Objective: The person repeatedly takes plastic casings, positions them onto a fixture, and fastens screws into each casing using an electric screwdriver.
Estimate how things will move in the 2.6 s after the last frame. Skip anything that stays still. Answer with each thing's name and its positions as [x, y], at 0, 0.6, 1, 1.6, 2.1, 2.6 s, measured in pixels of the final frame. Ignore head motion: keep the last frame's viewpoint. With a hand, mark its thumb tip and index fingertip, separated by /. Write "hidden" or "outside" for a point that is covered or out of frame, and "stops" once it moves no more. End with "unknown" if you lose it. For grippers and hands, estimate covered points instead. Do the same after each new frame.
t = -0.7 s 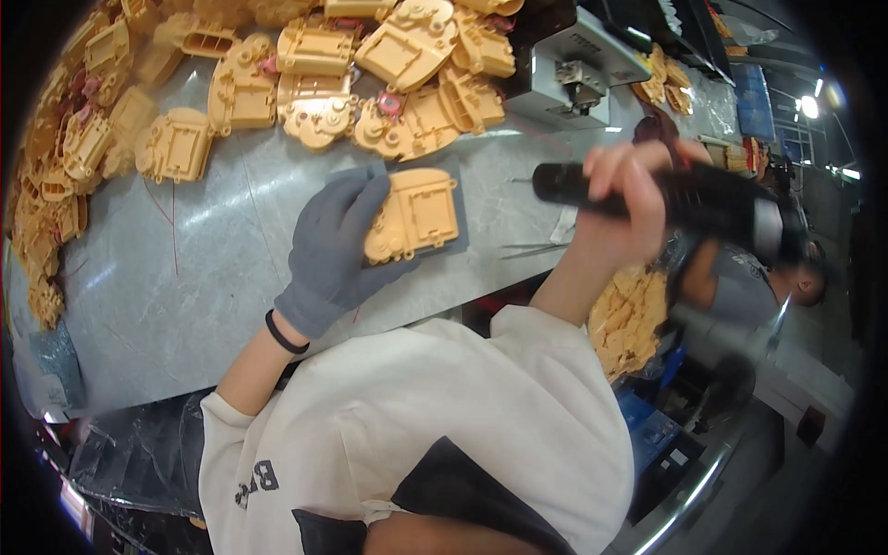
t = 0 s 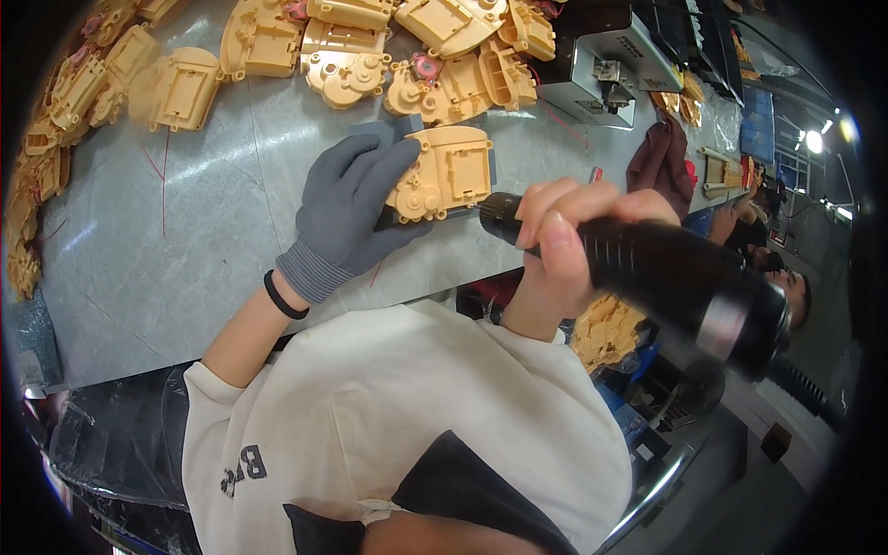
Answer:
black electric screwdriver: [641, 268] [734, 166] [672, 269] [577, 283] [698, 254] [681, 188]
left hand: [416, 220]/[414, 142] [413, 218]/[413, 143] [415, 213]/[403, 124] [415, 220]/[419, 137] [414, 218]/[413, 140] [416, 212]/[405, 122]
right hand: [552, 227]/[633, 183] [717, 124]/[744, 130] [611, 230]/[706, 172] [458, 247]/[567, 200] [687, 210]/[737, 194] [646, 135]/[687, 130]

